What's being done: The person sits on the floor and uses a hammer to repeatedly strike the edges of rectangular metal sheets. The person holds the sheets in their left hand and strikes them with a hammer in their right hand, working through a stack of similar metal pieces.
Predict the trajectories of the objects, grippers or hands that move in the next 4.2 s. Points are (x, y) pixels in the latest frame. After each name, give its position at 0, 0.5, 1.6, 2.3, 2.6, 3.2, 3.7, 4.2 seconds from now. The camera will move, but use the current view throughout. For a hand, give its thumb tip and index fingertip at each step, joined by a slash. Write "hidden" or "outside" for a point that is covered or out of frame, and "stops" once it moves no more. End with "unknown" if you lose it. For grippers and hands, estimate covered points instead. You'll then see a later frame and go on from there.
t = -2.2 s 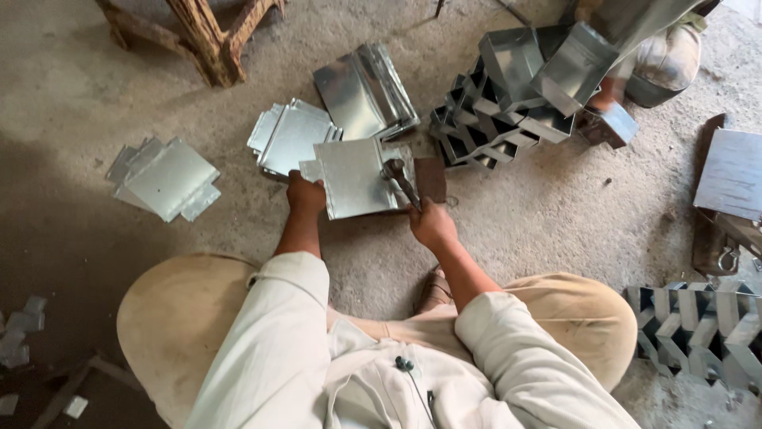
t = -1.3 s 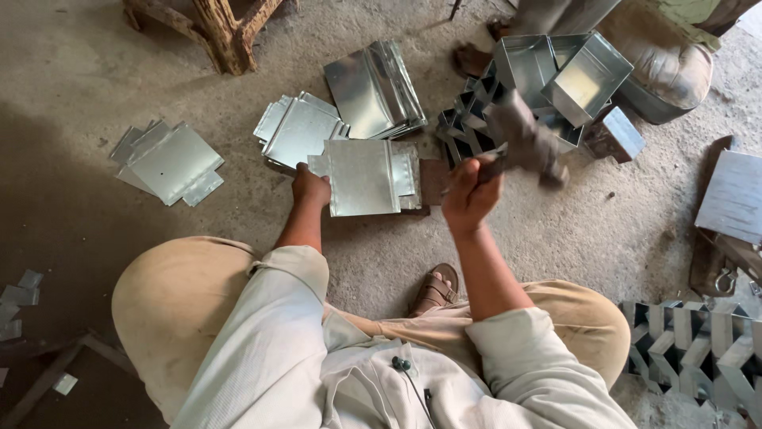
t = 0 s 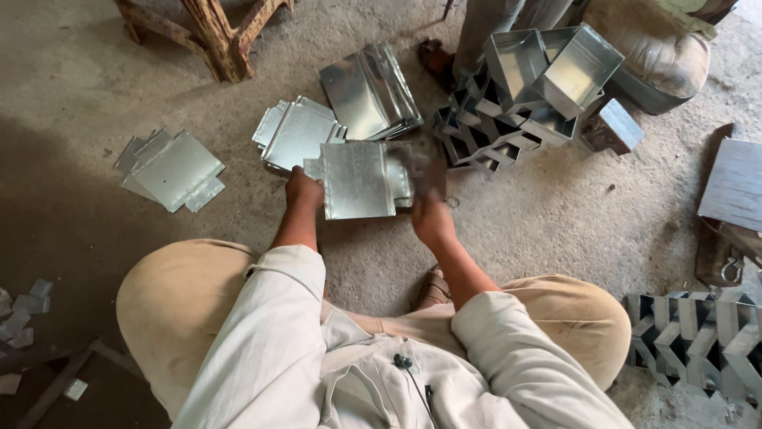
ball-peen hammer: (424, 173) (469, 171) (506, 155) (424, 174) (468, 99) (482, 90) (438, 108) (411, 136)
left hand: (320, 183)/(301, 174) (320, 184)/(304, 177) (320, 186)/(307, 185) (316, 188)/(308, 189) (317, 187)/(310, 189) (307, 180)/(312, 190) stops
right hand: (415, 193)/(422, 192) (430, 182)/(438, 180) (450, 166)/(453, 169) (419, 192)/(425, 184) (457, 150)/(455, 145) (455, 151)/(461, 144) (434, 162)/(438, 152) (416, 178)/(425, 170)

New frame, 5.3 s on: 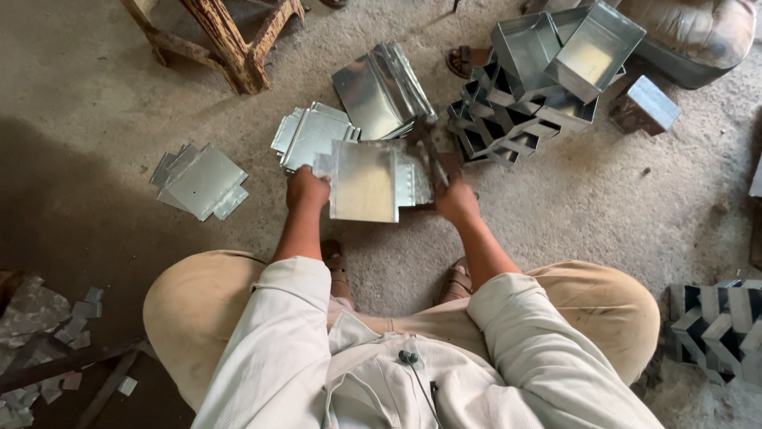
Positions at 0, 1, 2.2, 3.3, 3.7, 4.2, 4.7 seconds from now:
ball-peen hammer: (432, 153) (442, 168) (445, 169) (496, 159) (465, 139) (505, 173) (523, 165)
notched metal sheet: (364, 181) (367, 173) (362, 167) (386, 175) (376, 178) (363, 168) (363, 163)
left hand: (327, 180)/(312, 174) (331, 170)/(315, 165) (322, 165)/(310, 158) (343, 192)/(352, 185) (355, 191)/(340, 193) (344, 177)/(306, 178) (344, 175)/(312, 178)
right hand: (437, 184)/(447, 177) (442, 203)/(449, 188) (449, 210)/(457, 197) (485, 172)/(484, 178) (457, 170)/(457, 175) (451, 177)/(456, 172) (499, 185)/(476, 171)

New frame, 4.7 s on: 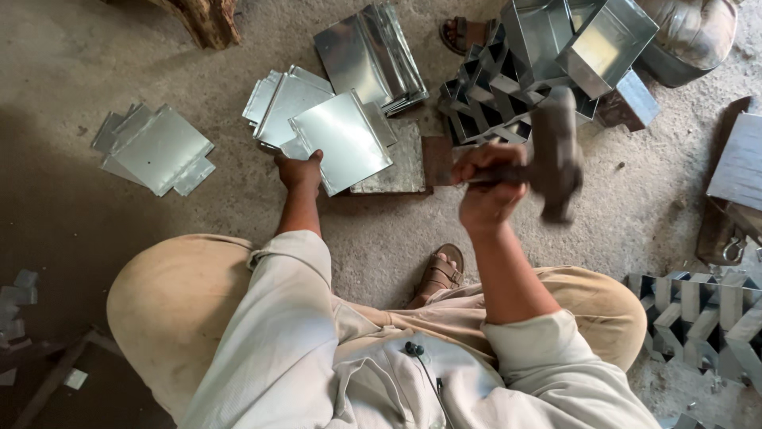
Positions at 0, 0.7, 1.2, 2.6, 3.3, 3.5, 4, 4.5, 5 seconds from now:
ball-peen hammer: (536, 170) (447, 166) (488, 173) (434, 134) (484, 129) (431, 167) (470, 174) (492, 144) (464, 125)
notched metal sheet: (341, 142) (349, 146) (346, 149) (357, 163) (355, 166) (355, 165) (354, 168) stops
left hand: (320, 155)/(282, 155) (324, 159)/(285, 151) (322, 162)/(268, 144) (339, 180)/(289, 141) (338, 182)/(293, 141) (336, 182)/(290, 141) (334, 184)/(293, 138) (333, 189)/(313, 152) (332, 191)/(316, 156)
right hand: (508, 190)/(482, 171) (425, 183)/(427, 180) (466, 182)/(450, 173) (444, 164)/(434, 177) (482, 166)/(462, 174) (429, 180)/(426, 190) (448, 185)/(440, 177) (484, 181)/(459, 178) (455, 165)/(441, 163)

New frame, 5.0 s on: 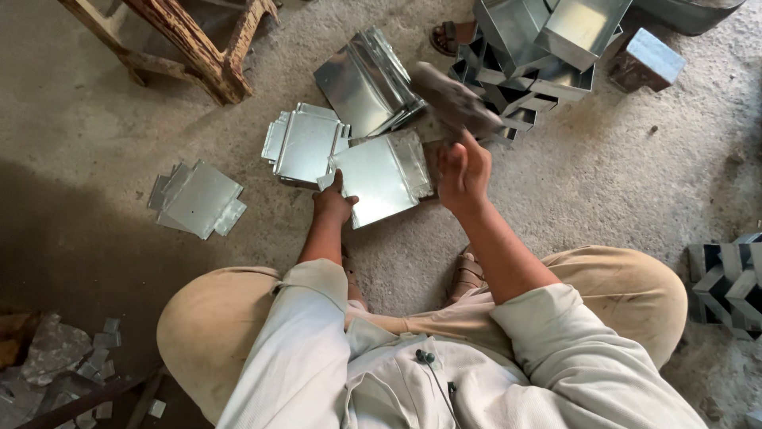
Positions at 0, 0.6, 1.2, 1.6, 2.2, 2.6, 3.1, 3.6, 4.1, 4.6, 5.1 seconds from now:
ball-peen hammer: (456, 113) (491, 119) (473, 131) (439, 102) (448, 87) (413, 141) (405, 154) (408, 140) (400, 147) (431, 136) (439, 158)
notched metal sheet: (374, 180) (374, 179) (375, 181) (372, 185) (373, 186) (373, 186) (372, 187) (373, 186) (371, 190) (350, 168) (353, 166)
left hand: (356, 200)/(337, 171) (355, 198)/(336, 168) (356, 203)/(336, 172) (354, 204)/(335, 174) (355, 206)/(335, 175) (355, 206)/(335, 174) (356, 208)/(335, 175) (356, 209)/(335, 177) (353, 209)/(332, 177) (337, 189)/(306, 164) (341, 189)/(309, 167)
right hand: (453, 153)/(443, 155) (476, 157)/(461, 148) (451, 155)/(439, 159) (441, 135)/(443, 149) (447, 127)/(445, 140) (419, 161)/(426, 169) (414, 163)/(425, 160) (412, 165)/(418, 159) (411, 167)/(419, 168) (428, 164)/(433, 165) (437, 187)/(445, 187)

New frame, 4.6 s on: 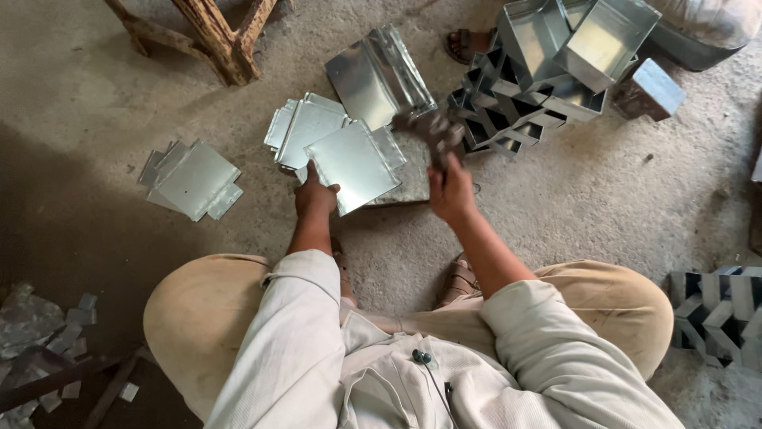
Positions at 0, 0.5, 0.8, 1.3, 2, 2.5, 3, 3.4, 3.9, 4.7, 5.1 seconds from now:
ball-peen hammer: (436, 141) (441, 163) (431, 187) (484, 130) (435, 140) (412, 153) (417, 150) (446, 152) (433, 162) stops
notched metal sheet: (351, 167) (354, 165) (348, 162) (392, 160) (390, 187) (390, 190) (387, 191) (344, 141) (200, 172) stops
left hand: (337, 187)/(307, 160) (341, 188)/(310, 164) (333, 184)/(285, 170) (340, 179)/(343, 166) (360, 217)/(373, 200) (362, 221)/(373, 206) (355, 216)/(368, 201) (295, 168)/(311, 149) (271, 208)/(267, 199) (320, 165)/(322, 177) (337, 171)/(328, 189)
right hand: (431, 168)/(435, 170) (438, 191)/(446, 192) (444, 212)/(452, 207) (473, 155)/(480, 166) (434, 167)/(439, 155) (431, 182)/(431, 163) (430, 178)/(437, 164) (447, 176)/(452, 177) (439, 186)/(448, 193) (425, 172)/(436, 151) (426, 159)/(435, 144)

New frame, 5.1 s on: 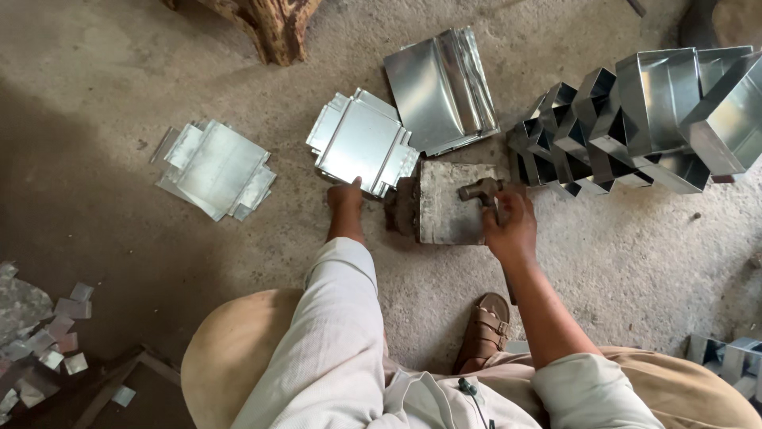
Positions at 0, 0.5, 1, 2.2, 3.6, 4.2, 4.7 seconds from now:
ball-peen hammer: (492, 209) (491, 209) (489, 211) (461, 214) (633, 256) (582, 264) (603, 294)
notched metal sheet: (362, 143) (362, 137) (345, 140) (322, 137) (483, 281) (424, 212) (406, 194)
left hand: (359, 176)/(344, 193) (356, 174)/(353, 179) (322, 171)/(318, 180) (299, 152)/(298, 149) unknown
right hand: (486, 209)/(499, 194) (487, 208)/(498, 197) (490, 209)/(500, 200) (467, 246)/(482, 242) (608, 267)/(601, 274) (559, 280)/(563, 287) (549, 277)/(560, 265)

